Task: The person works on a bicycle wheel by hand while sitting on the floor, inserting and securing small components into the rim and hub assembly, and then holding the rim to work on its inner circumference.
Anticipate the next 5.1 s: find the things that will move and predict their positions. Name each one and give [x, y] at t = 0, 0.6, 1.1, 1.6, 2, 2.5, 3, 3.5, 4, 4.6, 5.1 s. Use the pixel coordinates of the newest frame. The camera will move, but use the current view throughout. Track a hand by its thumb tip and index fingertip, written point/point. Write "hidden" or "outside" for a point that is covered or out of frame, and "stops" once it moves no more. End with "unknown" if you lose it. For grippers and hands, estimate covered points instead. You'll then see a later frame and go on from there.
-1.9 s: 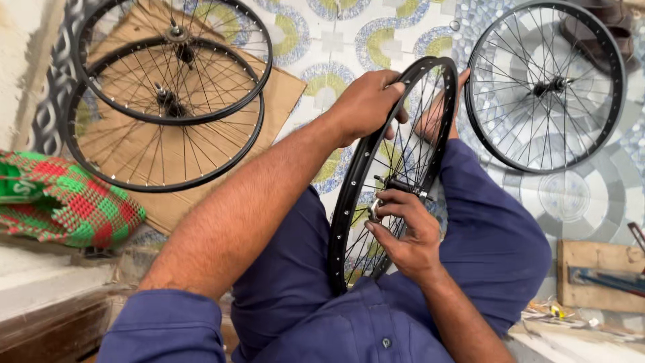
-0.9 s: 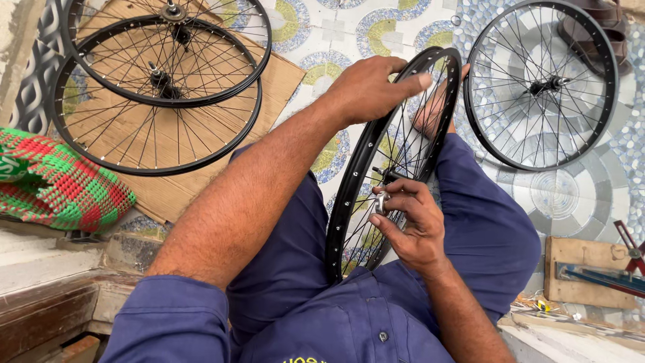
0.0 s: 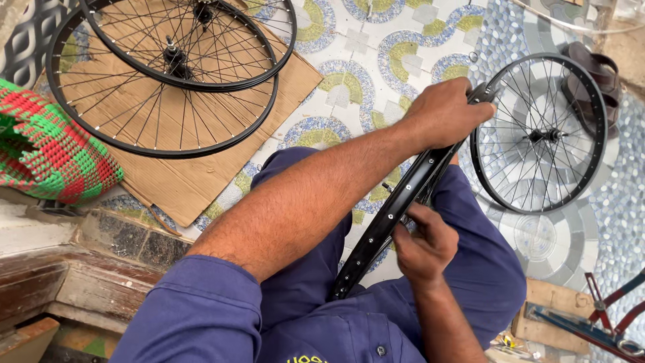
black spoked bicycle wheel: [411, 190] [415, 192] [419, 195] [420, 194] [418, 195] [418, 196] [424, 196] [424, 198] [428, 198] [428, 200] [448, 184]
small round metal spoke wrench: [407, 221] [410, 228] [412, 235] [415, 233] [417, 231] [420, 228] hidden hidden hidden [435, 218] [438, 215]
left hand: [491, 109]/[467, 105] [499, 112]/[483, 94] [505, 114]/[487, 89] [503, 115]/[489, 95] [503, 115]/[488, 93] [505, 112]/[484, 104] [508, 116]/[483, 92] [511, 121]/[486, 97] [512, 130]/[488, 102] [510, 132]/[488, 104] [406, 271]/[389, 207]
right hand: [392, 222]/[402, 205] [375, 222]/[389, 203] [386, 215]/[412, 225] [388, 218]/[395, 205] [384, 221]/[403, 219] [414, 237]/[421, 227] [449, 193]/[437, 182] [427, 208]/[445, 193] [415, 204]/[434, 198] [410, 204]/[424, 192] [406, 214]/[418, 199]

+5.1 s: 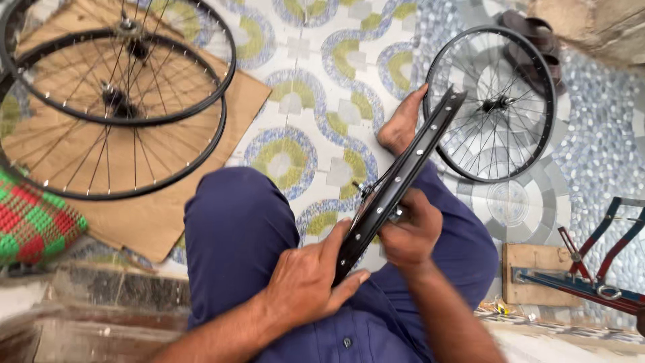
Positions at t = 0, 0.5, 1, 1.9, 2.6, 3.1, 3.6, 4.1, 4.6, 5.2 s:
black spoked bicycle wheel: [395, 185] [399, 188] [399, 189] [408, 178] [407, 188] [411, 191] [402, 188] [405, 185] [406, 189] [387, 183]
small round metal spoke wrench: [396, 214] [397, 216] [397, 218] hidden hidden hidden hidden hidden hidden [374, 226]
left hand: [368, 276]/[344, 215] [364, 278]/[344, 246] [362, 276]/[341, 245] [366, 269]/[341, 253] [374, 272]/[347, 246] [383, 259]/[381, 207] [378, 263]/[366, 228] [381, 272]/[356, 243] [375, 277]/[344, 262] [355, 266]/[325, 257]
right hand: [366, 218]/[375, 201] [396, 229]/[381, 201] [372, 224]/[368, 206] [394, 222]/[377, 202] [395, 219]/[393, 199] [425, 210]/[432, 199] [412, 196]/[403, 177] [390, 198]/[410, 199] [399, 228]/[386, 210] [373, 230]/[366, 213]

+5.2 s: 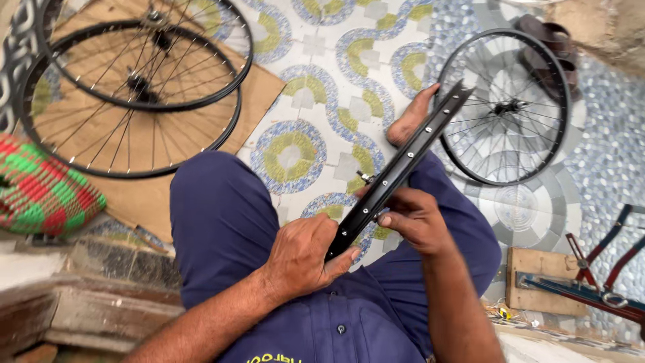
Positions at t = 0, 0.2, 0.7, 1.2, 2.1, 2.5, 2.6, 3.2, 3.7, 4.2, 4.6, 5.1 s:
small round metal spoke wrench: [381, 215] hidden hidden hidden [392, 197] [394, 201] [395, 203] [397, 211] hidden hidden hidden hidden
left hand: [359, 250]/[330, 240] [356, 250]/[330, 239] [357, 253]/[330, 240] [357, 255]/[330, 241] [365, 229]/[345, 208] [352, 252]/[336, 230] [354, 253]/[336, 231] [360, 255]/[337, 241] [362, 253]/[337, 241] [361, 250]/[337, 237] [359, 249]/[334, 239] [361, 255]/[337, 242]
right hand: [380, 218]/[374, 202] [366, 220]/[368, 201] [365, 217]/[362, 195] [363, 211]/[375, 207] [380, 209]/[395, 185] [390, 197]/[392, 184] [402, 186]/[386, 177] [378, 193]/[391, 195] [378, 209]/[374, 188] [388, 214]/[388, 192] [381, 204]/[374, 185] [403, 208]/[379, 194]

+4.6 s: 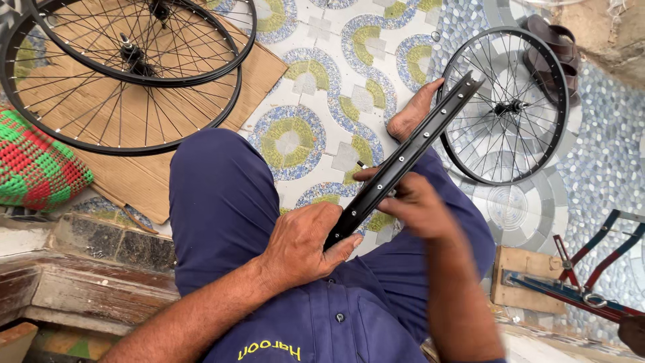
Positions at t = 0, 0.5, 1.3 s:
black spoked bicycle wheel: [398, 164] [402, 167] [414, 158]
left hand: [359, 239]/[334, 228] [361, 245]/[337, 232] [393, 209]/[373, 190]
right hand: [380, 196]/[374, 176] [404, 200]/[379, 185] [388, 196]/[390, 181]

